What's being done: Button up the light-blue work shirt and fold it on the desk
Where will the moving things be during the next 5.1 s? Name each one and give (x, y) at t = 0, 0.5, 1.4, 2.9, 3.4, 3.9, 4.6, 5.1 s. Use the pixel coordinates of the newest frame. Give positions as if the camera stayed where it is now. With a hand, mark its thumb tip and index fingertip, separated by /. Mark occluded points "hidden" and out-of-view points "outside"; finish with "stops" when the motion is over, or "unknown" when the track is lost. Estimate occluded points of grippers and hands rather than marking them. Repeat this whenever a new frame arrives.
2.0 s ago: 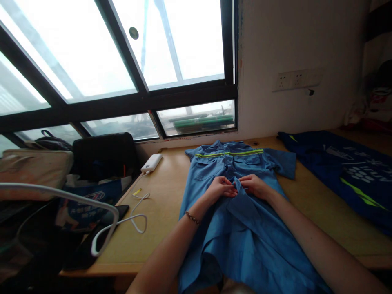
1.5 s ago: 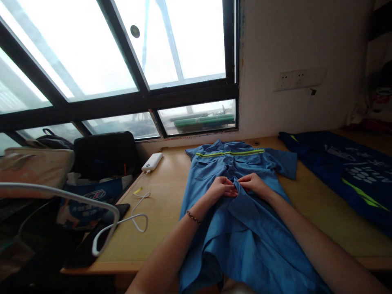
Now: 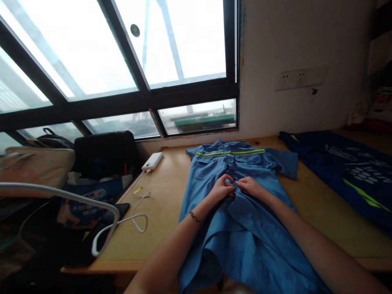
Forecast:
light-blue work shirt: (237, 204) (237, 204) (237, 220) (244, 204) (248, 204) (246, 202) (236, 205) (236, 204)
left hand: (237, 189)/(234, 182) (238, 190)/(238, 184) (233, 184)/(232, 177) (241, 203)/(244, 204) (246, 207)/(249, 202) (244, 214)/(241, 206) (235, 189)/(232, 191) (237, 191)/(231, 189)
right hand: (235, 182)/(242, 190) (236, 182)/(243, 188) (226, 204)/(232, 188) (246, 173)/(247, 176) (253, 169)/(252, 170) (245, 175)/(245, 173) (237, 195)/(235, 192) (235, 184)/(237, 183)

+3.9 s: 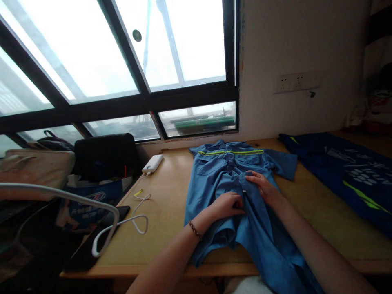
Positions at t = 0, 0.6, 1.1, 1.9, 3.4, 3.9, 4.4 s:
light-blue work shirt: (247, 204) (237, 207) (237, 206) (237, 206) stops
left hand: (245, 216)/(241, 208) (236, 191)/(233, 193) (238, 194)/(232, 191) (233, 189)/(233, 186) (235, 186)/(233, 197) (237, 189)/(233, 195) (238, 194)/(233, 197)
right hand: (245, 177)/(245, 175) (238, 197)/(236, 194) (236, 186)/(238, 185) (239, 184)/(238, 184) (233, 191)/(235, 189) (235, 187)/(239, 193) (235, 189)/(239, 195)

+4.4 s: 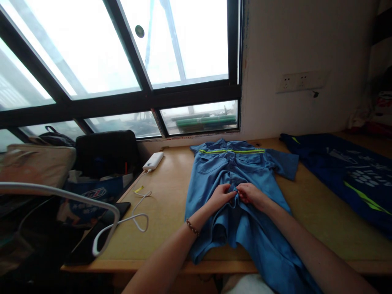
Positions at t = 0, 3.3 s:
light-blue work shirt: (238, 207) (253, 210)
left hand: (239, 193)/(234, 195) (255, 173)/(247, 165)

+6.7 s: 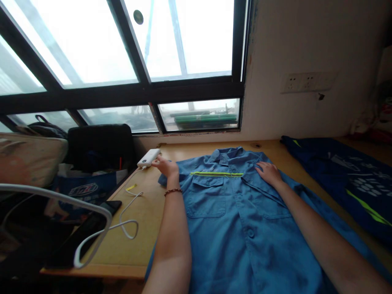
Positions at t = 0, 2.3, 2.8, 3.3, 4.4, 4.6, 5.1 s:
light-blue work shirt: (244, 216) (245, 210) (239, 201) (248, 240) (265, 262) (264, 259) (258, 222)

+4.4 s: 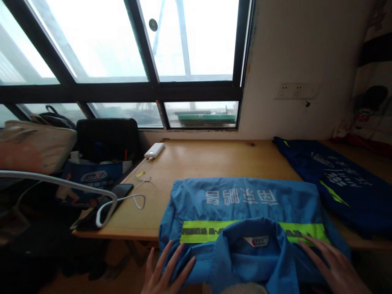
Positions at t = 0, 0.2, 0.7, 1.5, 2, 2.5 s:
light-blue work shirt: (250, 225) (250, 223) (246, 198) (247, 201) (248, 204) (231, 205)
left hand: (189, 278)/(194, 261) (171, 271)/(188, 261) (177, 201)/(189, 196) (276, 249)/(276, 231) (272, 254)/(277, 243) (204, 232)/(207, 221)
right hand: (323, 280)/(302, 251) (311, 277)/(291, 258) (309, 239)/(281, 216) (322, 218)/(296, 202) (316, 225)/(292, 209) (302, 224)/(293, 216)

